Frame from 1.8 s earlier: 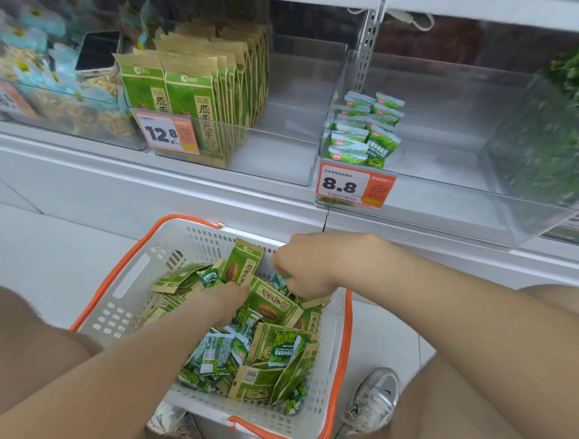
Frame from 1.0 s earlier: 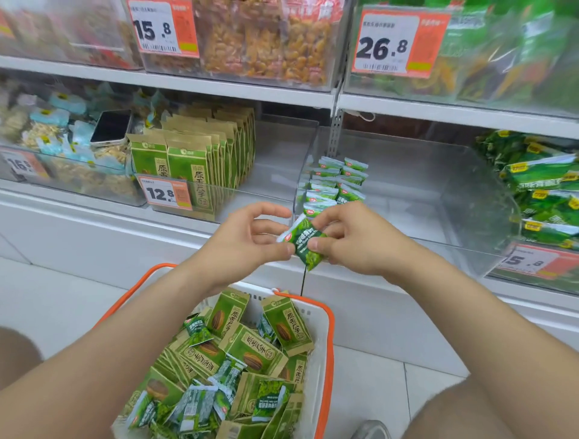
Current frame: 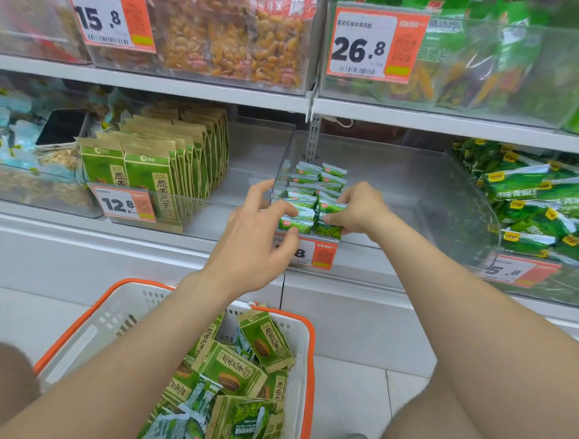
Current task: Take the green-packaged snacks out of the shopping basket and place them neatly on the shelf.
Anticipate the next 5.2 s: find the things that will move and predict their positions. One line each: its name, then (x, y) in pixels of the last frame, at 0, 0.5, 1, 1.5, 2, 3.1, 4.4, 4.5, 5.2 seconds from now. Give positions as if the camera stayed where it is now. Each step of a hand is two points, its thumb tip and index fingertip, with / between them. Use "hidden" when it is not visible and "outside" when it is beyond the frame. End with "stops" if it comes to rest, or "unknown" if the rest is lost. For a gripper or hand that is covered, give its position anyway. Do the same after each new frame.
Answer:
small green pea snack packet: (203, 396) (203, 396) (203, 396) (203, 396) (197, 423) (268, 291) (327, 221) stops
left hand: (295, 230)/(297, 218) (293, 230)/(294, 231) (268, 236)/(268, 224) (231, 352)/(234, 356) (172, 417)/(221, 386) (274, 317)/(282, 290) (296, 233)/(301, 217) (296, 232)/(300, 219) (281, 231)/(273, 217)
right hand: (318, 220)/(339, 208) (317, 217)/(342, 209) (349, 212)/(342, 197) (258, 329)/(258, 325) (244, 358)/(247, 369) (265, 328)/(273, 280) (321, 227)/(339, 223) (323, 226)/(342, 218) (335, 197)/(344, 190)

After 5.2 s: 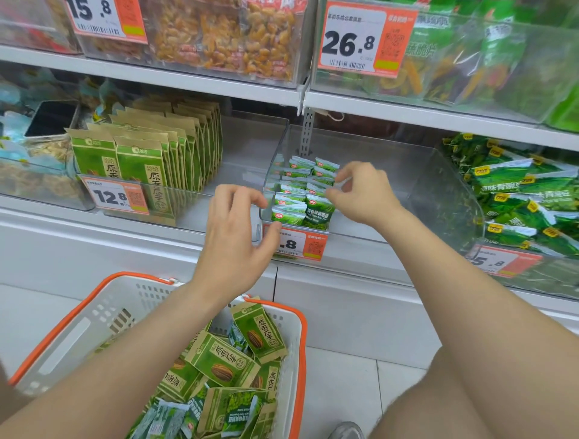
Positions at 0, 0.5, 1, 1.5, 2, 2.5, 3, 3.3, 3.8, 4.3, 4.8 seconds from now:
small green pea snack packet: hidden hidden hidden (234, 333) (277, 254) (317, 203) (319, 216) (314, 216) (319, 214) stops
green and tan sunflower seed packet: (221, 410) (221, 410) (221, 410) (221, 410) (221, 410) (221, 410) (221, 410) (221, 410) (221, 410) (220, 416) (244, 345)
left hand: (273, 222)/(264, 208) (219, 378)/(219, 370) outside/(188, 393) (251, 332)/(248, 314) (251, 242)/(261, 252) (270, 220)/(278, 216) (275, 235)/(285, 226) (275, 236)/(283, 227) (252, 280)/(253, 276) (216, 398)/(220, 391) (232, 332)/(226, 340)
right hand: (326, 190)/(336, 183) (240, 340)/(254, 339) (209, 374)/(215, 372) (238, 337)/(245, 321) (273, 256)/(268, 253) (305, 195)/(317, 189) (313, 220)/(322, 206) (311, 225)/(328, 211) (289, 259)/(277, 254) (265, 352)/(273, 353) (271, 327)/(275, 335)

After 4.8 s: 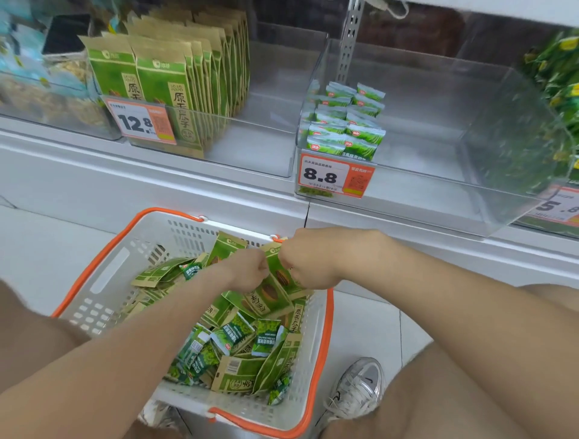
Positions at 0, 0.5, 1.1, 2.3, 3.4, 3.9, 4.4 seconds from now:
green and tan sunflower seed packet: (276, 279) (290, 221) (294, 156) (266, 77) (266, 56) stops
green and tan sunflower seed packet: (271, 299) (271, 299) (271, 299) (271, 299) (271, 299) (271, 299) (265, 272)
left hand: (262, 268)/(257, 275) (265, 174)/(264, 181) (288, 181)/(297, 168) (219, 90)/(177, 42) (211, 84)/(182, 26) (221, 242)/(222, 234) (229, 234)/(233, 233)
right hand: (304, 264)/(308, 271) (298, 214)/(303, 205) (313, 113)/(317, 137) (264, 67)/(288, 58) (243, 56)/(249, 55) (265, 232)/(266, 234) (295, 263)/(260, 265)

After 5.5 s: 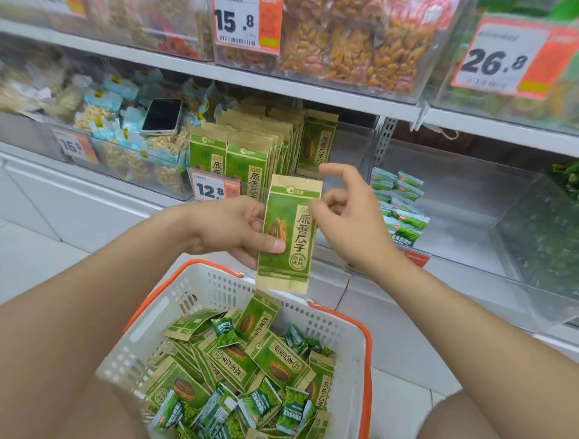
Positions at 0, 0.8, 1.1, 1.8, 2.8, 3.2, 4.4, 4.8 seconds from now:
green and tan sunflower seed packet: (289, 234) (314, 152) (317, 152) (315, 149) (317, 146) (317, 146) (317, 146) hidden
green and tan sunflower seed packet: (257, 316) (257, 316) (257, 316) (257, 316) (257, 316) (246, 323) (303, 210) (308, 174)
left hand: (279, 251)/(289, 243) (270, 177)/(260, 135) (268, 180)/(259, 139) (272, 177)/(260, 137) (244, 300)/(229, 299) (232, 289)/(219, 290) (286, 268)/(295, 248) (301, 182)/(307, 193)
right hand: (313, 205)/(316, 170) (315, 151)/(337, 141) (316, 153)/(336, 148) (319, 161)/(326, 157) (271, 313)/(247, 300) (266, 304)/(262, 306) (310, 168)/(329, 159) (305, 163)/(316, 162)

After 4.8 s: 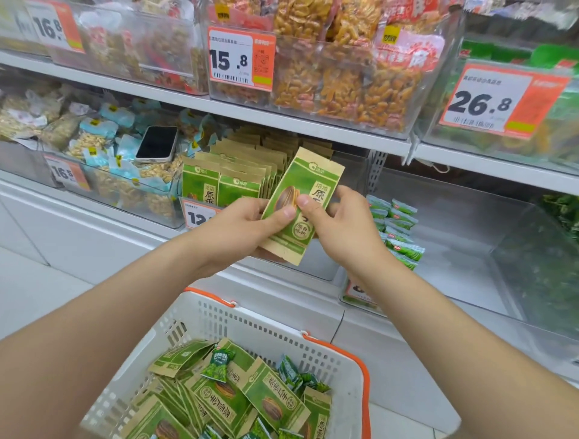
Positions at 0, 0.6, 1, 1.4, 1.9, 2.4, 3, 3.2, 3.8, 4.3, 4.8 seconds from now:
green and tan sunflower seed packet: (301, 205) (315, 183) (308, 180) (306, 183) (306, 182) (306, 182) (306, 182) (306, 182) (306, 182) (306, 182) hidden
green and tan sunflower seed packet: (273, 398) (273, 398) (273, 398) (273, 398) (273, 398) (273, 398) (261, 396) (260, 401) (274, 268) (311, 244) (307, 201)
left hand: (293, 216)/(300, 226) (259, 211)/(258, 173) (267, 212)/(262, 168) (269, 211)/(263, 167) (264, 237)/(260, 231) (250, 363)/(234, 362) (249, 351)/(239, 347) (234, 337)/(245, 337) (272, 285)/(276, 274) (306, 310)/(315, 262) (292, 222)/(268, 194)
right hand: (297, 197)/(309, 194) (313, 177)/(345, 173) (316, 186)/(323, 180) (309, 193)/(318, 189) (295, 200)/(280, 196) (299, 375)/(300, 382) (265, 406)/(264, 374) (272, 393)/(272, 391) (286, 257)/(279, 250) (330, 204)/(320, 212) (308, 191)/(317, 186)

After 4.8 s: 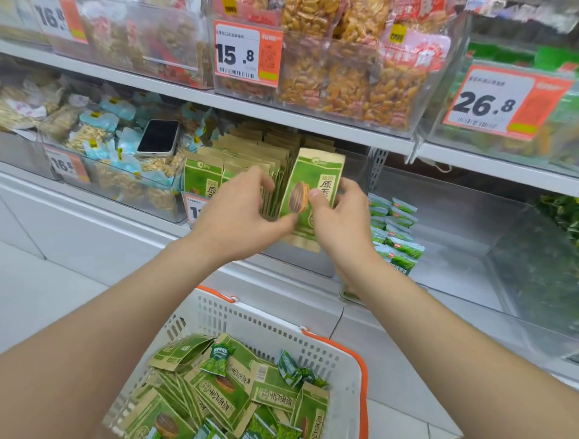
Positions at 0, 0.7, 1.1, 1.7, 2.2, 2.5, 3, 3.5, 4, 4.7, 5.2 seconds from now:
green and tan sunflower seed packet: (310, 198) (308, 180) stops
green and tan sunflower seed packet: outside outside outside outside outside outside outside (279, 405) (270, 311) (305, 266) (321, 215)
left hand: (296, 218)/(272, 190) (263, 208)/(261, 175) (264, 209)/(262, 175) (264, 208)/(259, 174) (259, 311)/(257, 297) (257, 429)/(237, 427) (272, 437)/(260, 433) (280, 404)/(271, 376) (271, 279)/(275, 305) (313, 293)/(311, 279) (336, 262)/(303, 218)
right hand: (312, 188)/(320, 183) (298, 180)/(328, 178) (311, 179)/(345, 170) (298, 190)/(304, 194) (274, 303)/(276, 301) (310, 404)/(309, 415) outside (311, 373)/(294, 375) (307, 320)/(287, 293) (340, 219)/(337, 231) (338, 186)/(333, 232)

